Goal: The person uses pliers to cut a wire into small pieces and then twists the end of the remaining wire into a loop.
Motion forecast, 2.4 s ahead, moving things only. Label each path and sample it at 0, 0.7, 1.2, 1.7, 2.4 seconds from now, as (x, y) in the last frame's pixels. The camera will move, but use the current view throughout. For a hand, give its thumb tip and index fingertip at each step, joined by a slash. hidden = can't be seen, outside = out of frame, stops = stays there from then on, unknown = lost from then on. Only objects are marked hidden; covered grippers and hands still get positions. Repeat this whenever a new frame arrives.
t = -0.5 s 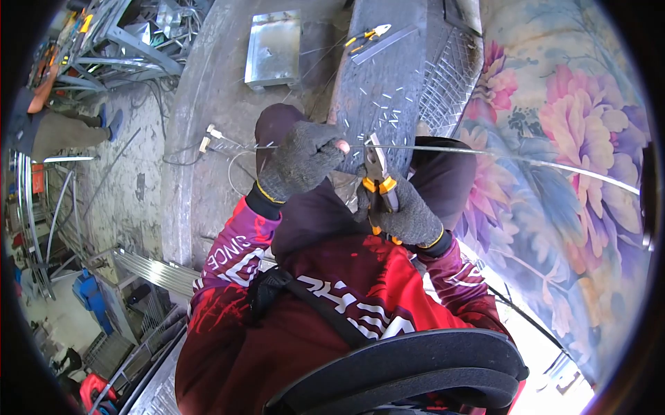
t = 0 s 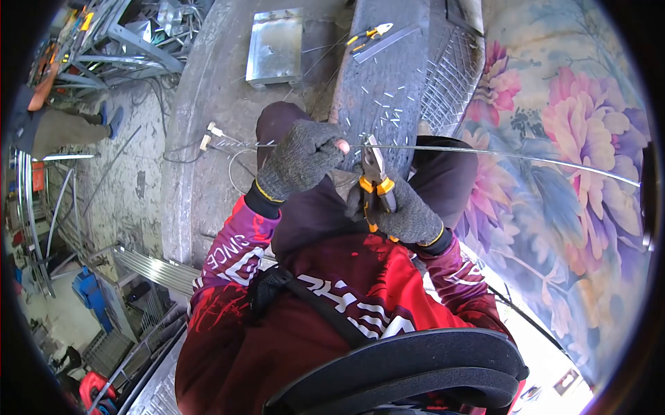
long silver wire: (457, 149) (458, 153) (462, 140) (455, 128) (459, 139)
left hand: (343, 151)/(340, 139) (345, 149)/(340, 143) (347, 141)/(338, 142) (353, 140)/(345, 139) (352, 147)/(343, 147)
right hand: (371, 227)/(354, 177) (369, 225)/(352, 184) (367, 222)/(355, 180) (378, 225)/(355, 183) (376, 229)/(360, 190)

